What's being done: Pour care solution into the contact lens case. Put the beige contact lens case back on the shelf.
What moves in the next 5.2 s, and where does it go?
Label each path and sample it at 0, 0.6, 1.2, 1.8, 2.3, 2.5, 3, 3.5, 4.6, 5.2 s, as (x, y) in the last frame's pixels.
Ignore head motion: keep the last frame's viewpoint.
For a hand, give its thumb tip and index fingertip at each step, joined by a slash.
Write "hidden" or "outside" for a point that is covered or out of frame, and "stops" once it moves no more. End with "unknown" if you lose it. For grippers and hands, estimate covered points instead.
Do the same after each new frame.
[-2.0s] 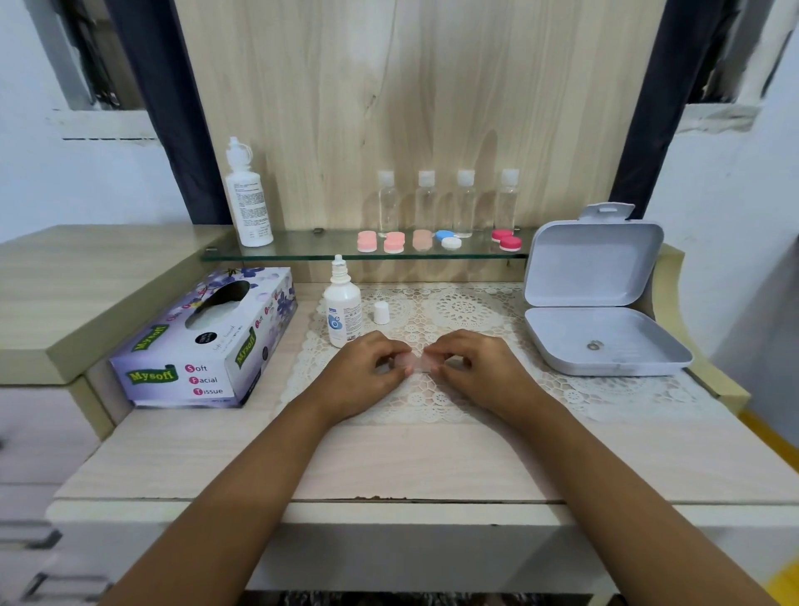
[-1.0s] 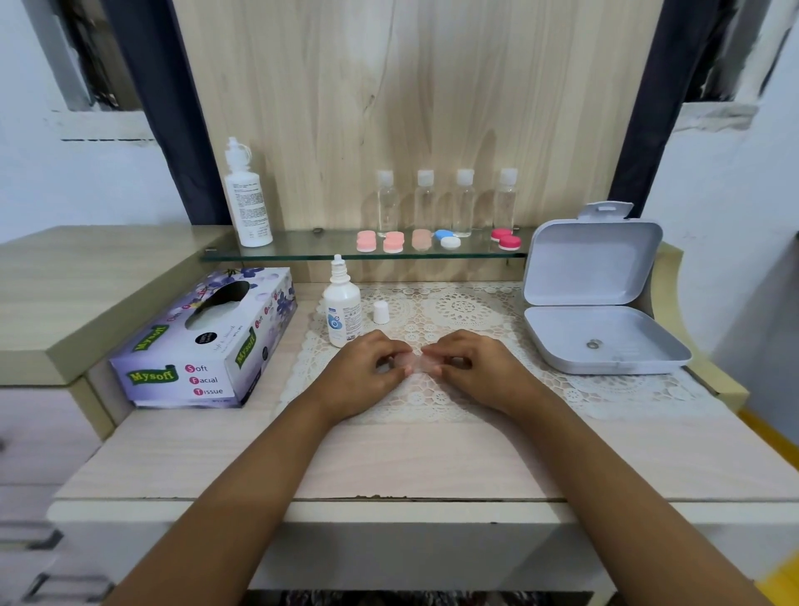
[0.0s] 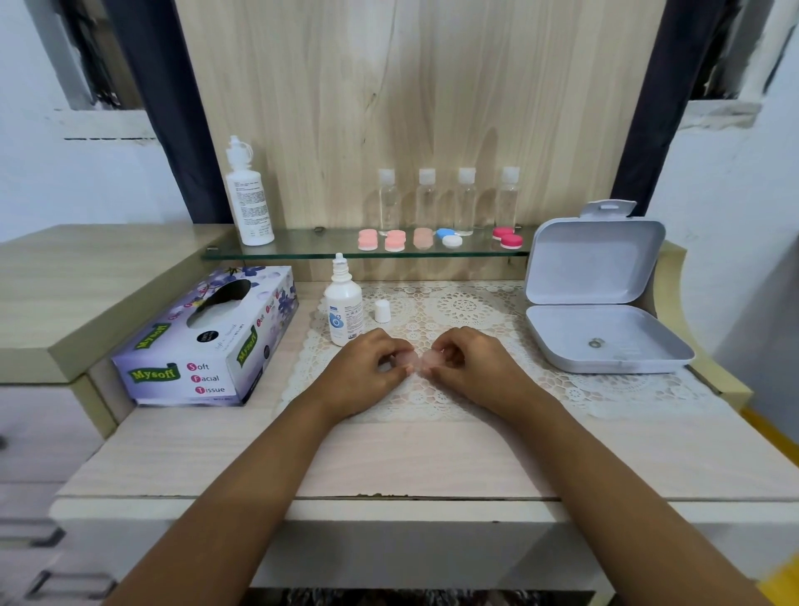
beige contact lens case: (418, 361) (418, 360) (422, 354) (479, 229) (477, 237) stops
white base of the red contact lens case: (508, 244) (508, 244) (508, 244) hidden hidden hidden hidden hidden (426, 364) (427, 365)
red lens case cap: (503, 231) (503, 231) (503, 231) (503, 231) (503, 231) (503, 231) (503, 231) (505, 231) (412, 363) (413, 362)
red lens case cap: (512, 240) (512, 240) (512, 240) hidden hidden hidden hidden hidden (441, 361) (442, 362)
left hand: (414, 361)/(416, 346) (413, 361)/(416, 345) (415, 362)/(413, 328) (417, 361)/(409, 331) (417, 360)/(409, 330) (417, 359)/(409, 329) (416, 360)/(410, 330) (417, 359)/(411, 332) (422, 368)/(424, 353) (429, 373)/(414, 362)
right hand: (422, 365)/(428, 343) (428, 358)/(420, 342) (429, 354)/(430, 349) (486, 232)/(494, 252) (478, 238)/(491, 240) (468, 236)/(486, 242) (511, 237)/(512, 243) (518, 242)/(516, 243) (428, 365)/(428, 349) (428, 367)/(430, 358)

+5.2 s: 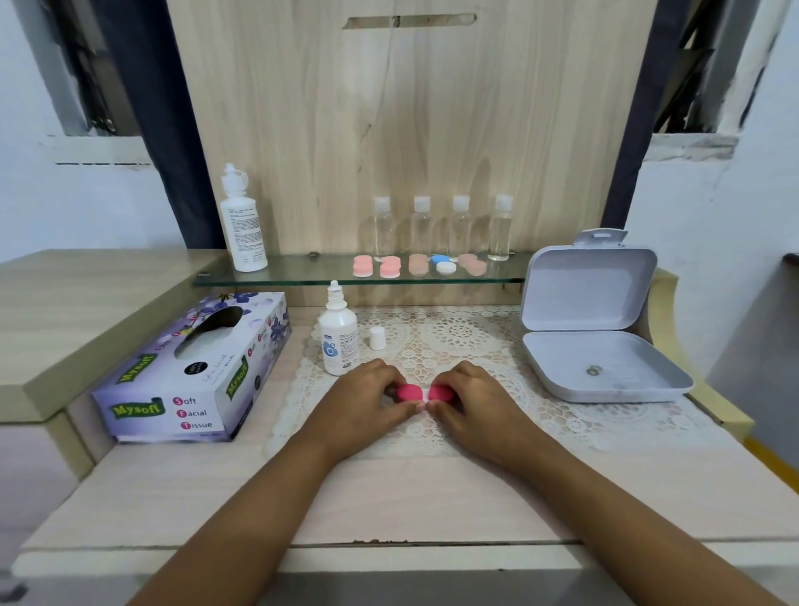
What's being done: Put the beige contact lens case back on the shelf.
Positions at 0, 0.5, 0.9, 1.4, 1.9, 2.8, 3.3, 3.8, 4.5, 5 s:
red lens case cap: (409, 392) (410, 393) (411, 394) (410, 393) (409, 393) (407, 370) stops
left hand: (426, 403)/(411, 391) (416, 402)/(421, 372) (408, 403)/(420, 367) (427, 394)/(417, 351) (418, 402)/(419, 385) (403, 374)/(415, 348) (423, 397)/(416, 382) stops
right hand: (425, 397)/(427, 388) (424, 396)/(427, 387) (426, 396)/(426, 386) (423, 396)/(425, 387) (424, 398)/(426, 388) (427, 397)/(427, 387) (423, 397)/(427, 387) (424, 397)/(431, 386) (436, 399)/(421, 364) (437, 397)/(419, 358)

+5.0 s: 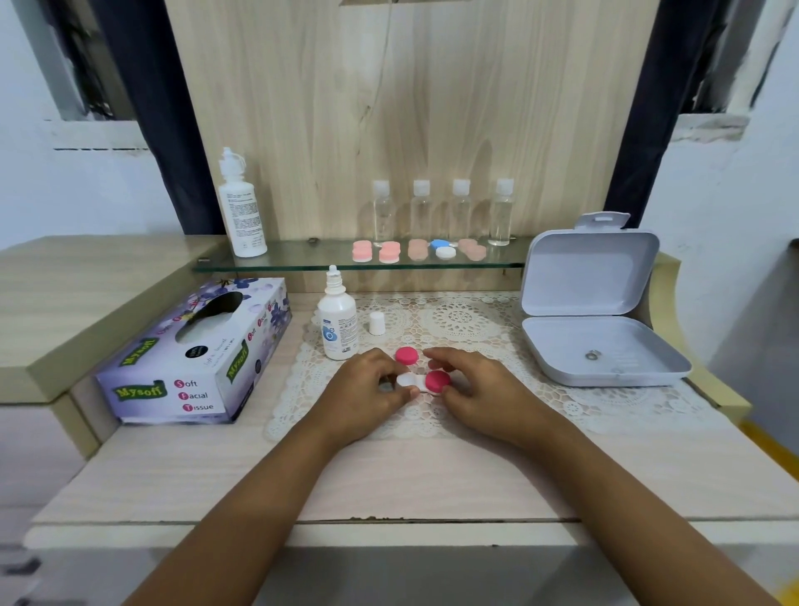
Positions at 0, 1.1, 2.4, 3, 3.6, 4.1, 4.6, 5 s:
white base of the red contact lens case: (421, 382) (421, 383) (434, 361) (582, 320) (522, 329) (469, 336) (429, 377) (429, 377)
red lens case cap: (437, 380) (437, 366) (440, 356) stops
left hand: (419, 382)/(414, 366) (418, 383)/(414, 369) (420, 380)/(403, 354) (420, 378)/(402, 350) (418, 378)/(402, 356) (421, 377)/(404, 353) (420, 379)/(407, 348) (381, 304)/(381, 294)
right hand: (435, 381)/(418, 343) (438, 370)/(430, 359) (442, 364)/(440, 350) (591, 333)/(599, 316) (650, 359)/(599, 339) (474, 342)/(479, 320) (439, 381)/(438, 366) (436, 381)/(437, 365)

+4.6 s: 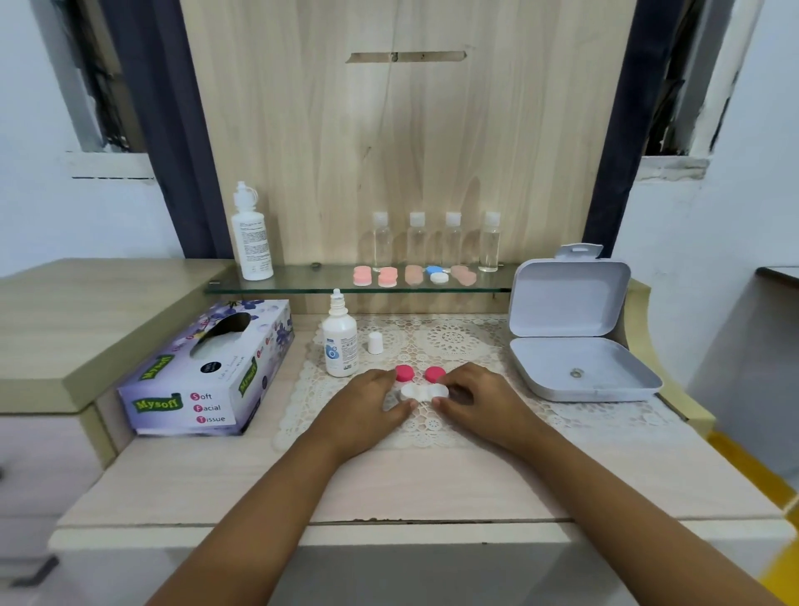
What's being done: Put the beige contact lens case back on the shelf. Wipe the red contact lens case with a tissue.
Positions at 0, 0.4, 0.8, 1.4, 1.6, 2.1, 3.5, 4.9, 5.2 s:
white tissue: hidden hidden hidden hidden hidden (252, 313) (403, 381) (417, 383) (412, 387)
left hand: (416, 394)/(404, 366) (382, 324)/(381, 315) (224, 301)/(237, 307) (221, 340)/(237, 346) (222, 332)/(229, 345) (259, 314)/(252, 310) (415, 381)/(420, 375) (414, 396)/(403, 399) (416, 395)/(418, 388)

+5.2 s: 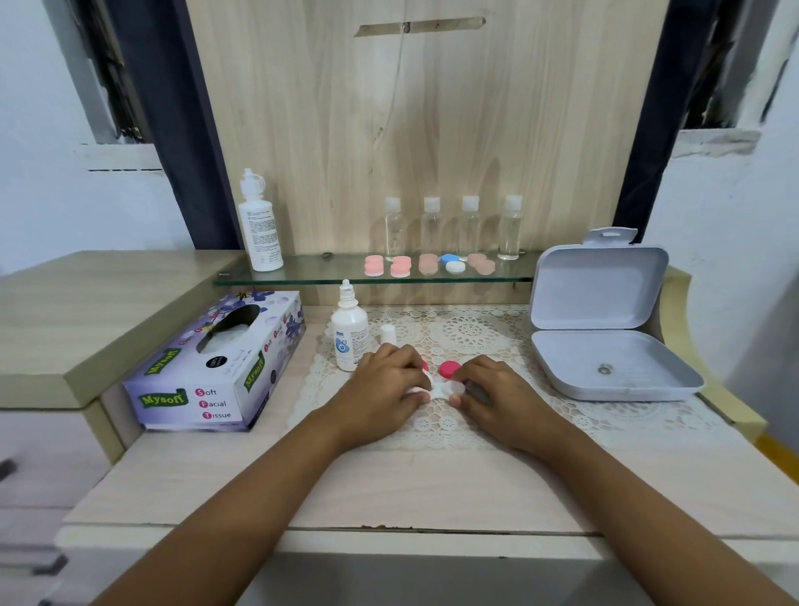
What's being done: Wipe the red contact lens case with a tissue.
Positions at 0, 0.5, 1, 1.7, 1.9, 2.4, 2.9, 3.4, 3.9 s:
white tissue: (426, 382) (431, 379) (410, 376) (493, 356) (477, 362) (448, 387) (459, 394) stops
left hand: (430, 392)/(432, 384) (432, 396)/(414, 393) (413, 379)/(422, 375) (423, 358)/(425, 355) (434, 388)/(428, 364) (432, 395)/(432, 379) stops
right hand: (448, 393)/(448, 379) (448, 393)/(449, 381) (449, 390)/(442, 376) (483, 349)/(499, 355) (464, 368)/(466, 360) (453, 384)/(453, 393) (453, 401)/(444, 393) (451, 398)/(445, 388) (453, 395)/(447, 385)

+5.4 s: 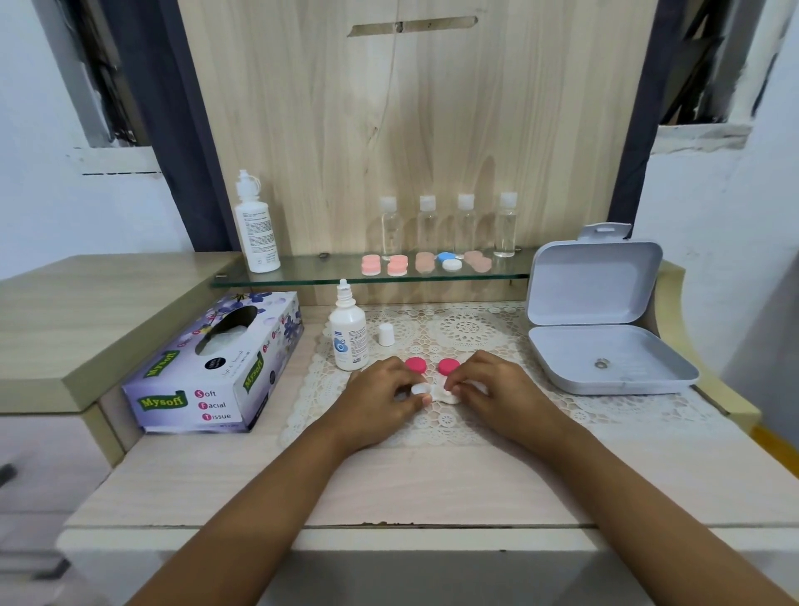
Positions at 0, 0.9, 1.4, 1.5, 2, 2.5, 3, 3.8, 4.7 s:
white base of the red contact lens case: (431, 391) (431, 390) (430, 384) (431, 375) (430, 372) (433, 376) (437, 376) (411, 387) (428, 371)
white tissue: (449, 392) (455, 390) (458, 370) (460, 367) (452, 356) (457, 362) (462, 352) (419, 383) (450, 373)
left hand: (430, 392)/(428, 383) (430, 388)/(428, 383) (417, 353)/(434, 372) (431, 367)/(435, 362) (439, 388)/(437, 364) (444, 393)/(448, 369) (444, 393)/(447, 369) (439, 399)/(445, 370) (439, 390)/(439, 363)
right hand: (455, 388)/(444, 388) (451, 388)/(446, 388) (442, 377)/(437, 360) (446, 371)/(442, 355) (457, 370)/(443, 328) (453, 369)/(441, 344) (466, 354)/(461, 344) (431, 382)/(419, 380) (457, 372)/(452, 372)

